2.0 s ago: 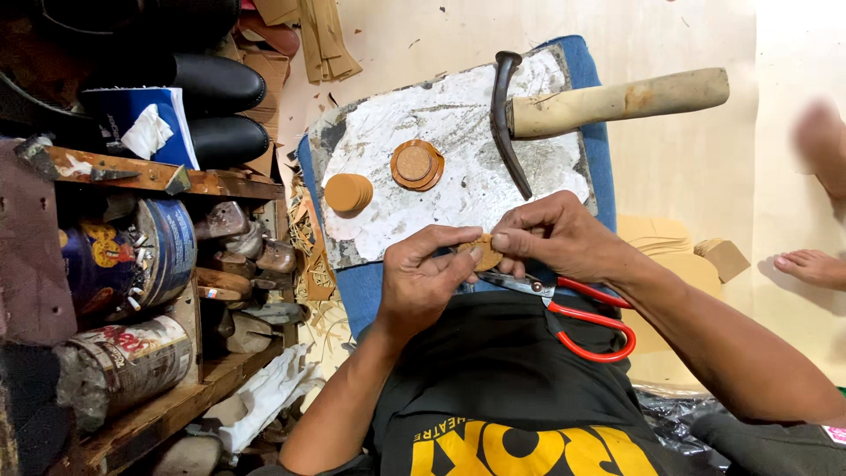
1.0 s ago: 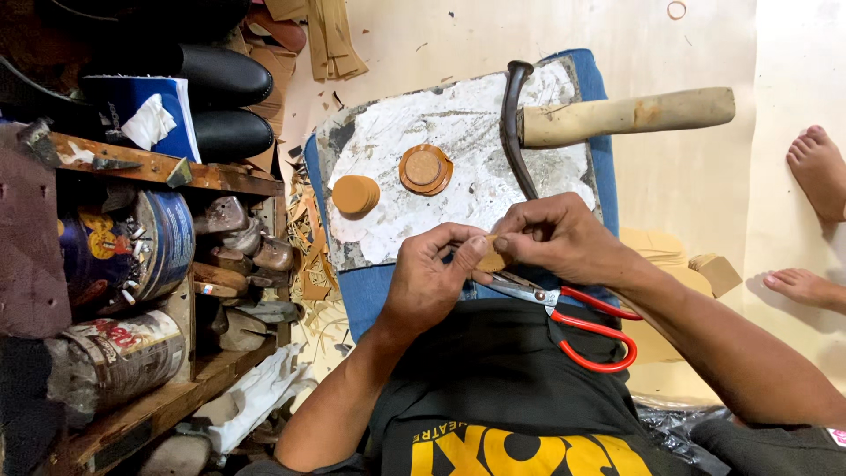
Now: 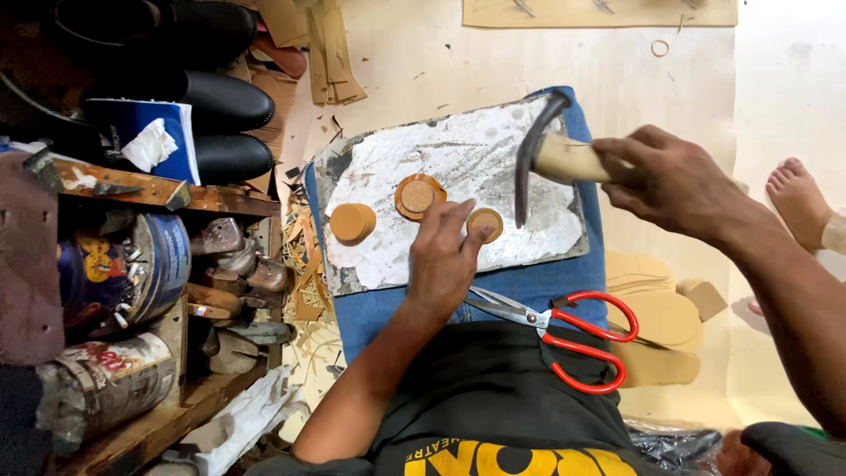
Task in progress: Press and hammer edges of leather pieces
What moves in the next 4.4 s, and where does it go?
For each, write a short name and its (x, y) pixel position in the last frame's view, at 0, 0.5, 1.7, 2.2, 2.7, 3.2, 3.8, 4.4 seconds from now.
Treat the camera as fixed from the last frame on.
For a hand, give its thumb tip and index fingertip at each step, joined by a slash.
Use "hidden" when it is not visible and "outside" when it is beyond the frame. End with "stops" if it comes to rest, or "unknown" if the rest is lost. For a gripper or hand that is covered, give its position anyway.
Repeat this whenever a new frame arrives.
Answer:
cobbler's hammer with pale handle: (591, 161) (610, 187) (594, 218) (595, 205) (595, 228) (602, 229) (587, 240) (579, 195)
round tan leather piece: (484, 225) (499, 210) (512, 201) (517, 197) (520, 200) (518, 209) (521, 210) hidden
left hand: (486, 227)/(472, 201) (515, 224)/(491, 182) (526, 218)/(512, 172) (543, 226)/(516, 161) (542, 229)/(515, 170) (528, 230)/(519, 182) (543, 255)/(522, 170) (439, 230)/(438, 206)
right hand: (612, 193)/(595, 147) (610, 237)/(621, 204) (603, 236)/(560, 198) (611, 251)/(612, 234) (618, 249)/(589, 229) (616, 263)/(631, 254) (610, 273)/(613, 259) (598, 225)/(591, 174)

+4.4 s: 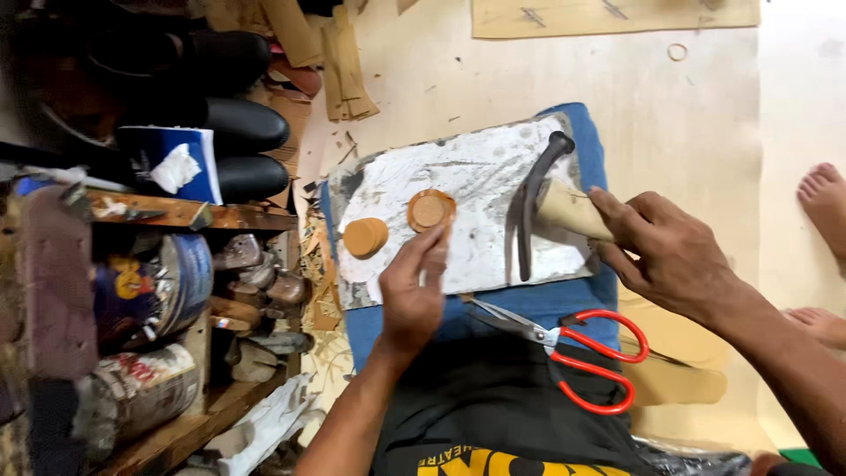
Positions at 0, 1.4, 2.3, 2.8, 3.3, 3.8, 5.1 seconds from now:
round tan leather piece: hidden (430, 295) (439, 302) (424, 305) (342, 239) (348, 236) (355, 236)
left hand: (441, 252)/(441, 228) (400, 288)/(428, 262) (424, 294)/(431, 285) (414, 300)/(420, 291) (332, 238)/(325, 216) (355, 243)/(345, 221) (454, 261)/(440, 248)
right hand: (603, 244)/(594, 194) (438, 328)/(419, 319) (446, 289)/(437, 299) (432, 292)/(429, 300) (435, 234)/(418, 205) (423, 230)/(416, 215) (446, 267)/(431, 229)

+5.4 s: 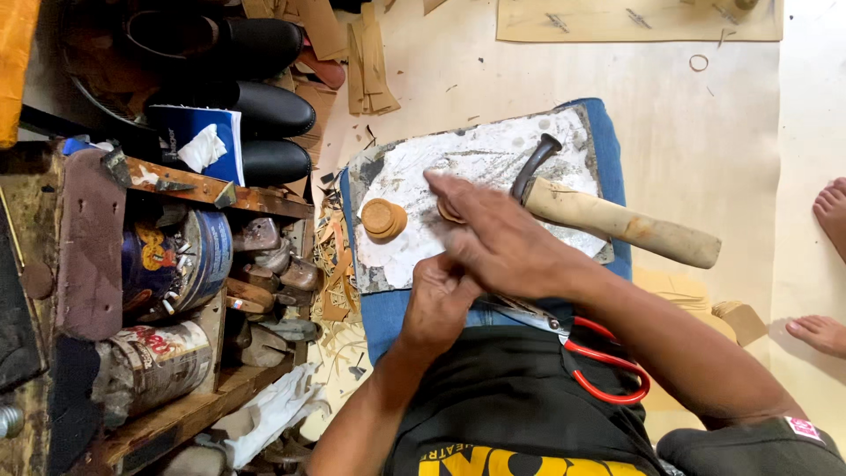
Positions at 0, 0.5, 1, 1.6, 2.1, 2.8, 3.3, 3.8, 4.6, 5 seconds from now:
left hand: (494, 267)/(500, 263) (495, 275)/(484, 242) (492, 265)/(477, 239) (498, 270)/(479, 241) (499, 268)/(468, 232) (487, 261)/(462, 240) (498, 260)/(496, 243) (506, 264)/(504, 252) (490, 261)/(470, 238) (497, 259)/(496, 248)
right hand: (441, 231)/(424, 176) (417, 303)/(399, 214) (467, 223)/(452, 158) (474, 201)/(458, 142) (492, 158)/(446, 150) (494, 152)/(452, 141) (468, 162)/(431, 175) (442, 196)/(410, 181) (484, 159)/(441, 141) (457, 178)/(421, 181)

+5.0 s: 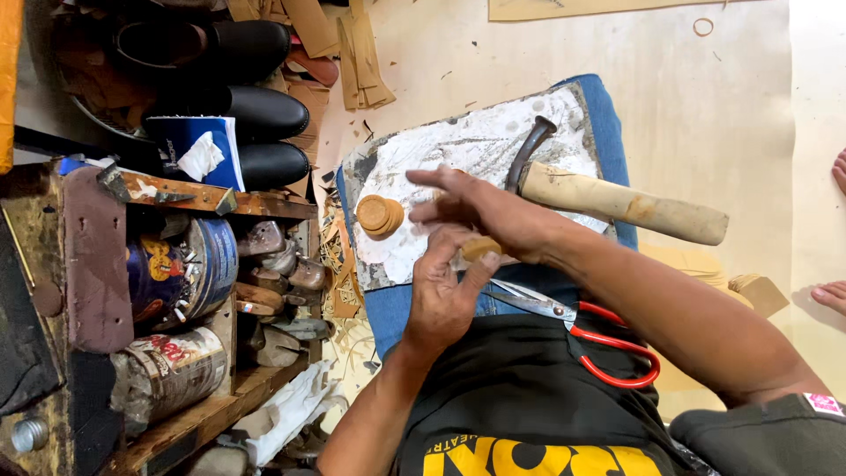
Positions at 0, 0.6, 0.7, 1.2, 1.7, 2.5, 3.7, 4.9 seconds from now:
round tan leather piece with crimped edge: (478, 247) (470, 243) (468, 241) (463, 239) (454, 248) (446, 260) (440, 260) (440, 262)
left hand: (492, 250)/(490, 239) (490, 247)/(481, 234) (480, 244)/(469, 231) (477, 245)/(466, 231) (462, 251)/(440, 244) (443, 256)/(444, 238) (445, 258)/(435, 240) (446, 260)/(437, 245)
right hand: (444, 171)/(411, 176) (450, 169)/(418, 165) (446, 176)/(415, 149) (465, 165)/(427, 140) (456, 162)/(433, 156) (477, 243)/(466, 245) (458, 253)/(461, 251) (456, 252)/(451, 247)

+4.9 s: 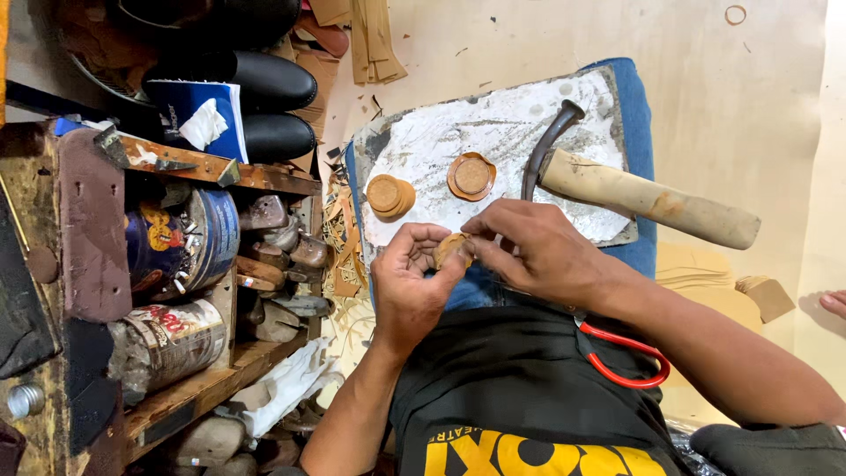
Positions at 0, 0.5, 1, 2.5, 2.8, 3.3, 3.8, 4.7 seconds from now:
round tan leather piece with crimped edge: (453, 251) (446, 250) (456, 251) (465, 275) (465, 282) (469, 284) (463, 266) (466, 267)
left hand: (459, 249)/(450, 233) (454, 244)/(454, 231) (455, 243)/(453, 230) (473, 278)/(471, 256) (472, 281)/(472, 257) (477, 287)/(478, 261) (471, 261)/(473, 237) (471, 261)/(470, 235)
right hand: (472, 243)/(467, 236) (476, 236)/(477, 238) (468, 234)/(488, 238) (488, 274)/(481, 275) (488, 276)/(481, 282) (496, 277)/(490, 286) (483, 261)/(476, 264) (486, 262)/(484, 265)

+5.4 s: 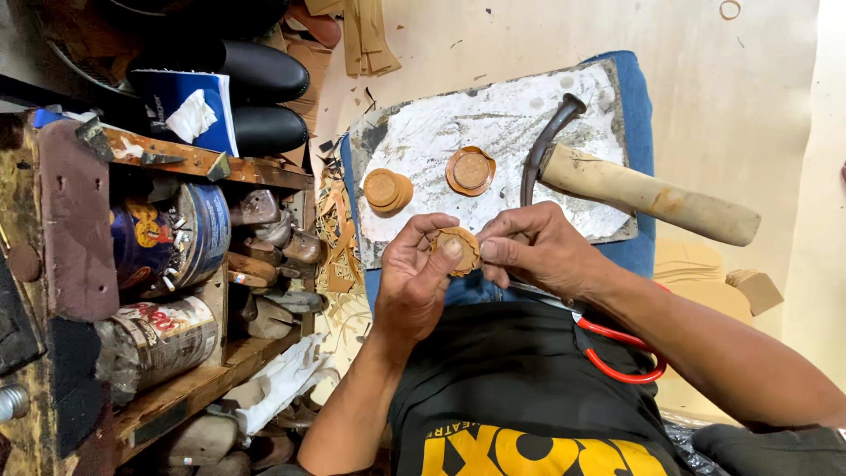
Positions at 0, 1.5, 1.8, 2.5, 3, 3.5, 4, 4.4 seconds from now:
left hand: (456, 243)/(455, 224) (457, 236)/(444, 225) (464, 238)/(452, 225) (469, 245)/(453, 230) (461, 241)/(444, 230) (464, 243)/(444, 230) (481, 250)/(467, 215) (462, 239)/(456, 221)
right hand: (480, 251)/(475, 254) (481, 250)/(478, 248) (485, 250)/(482, 252) (492, 245)/(487, 250) (490, 249)/(480, 245) (486, 253)/(481, 254) (497, 246)/(497, 259) (489, 244)/(480, 247)

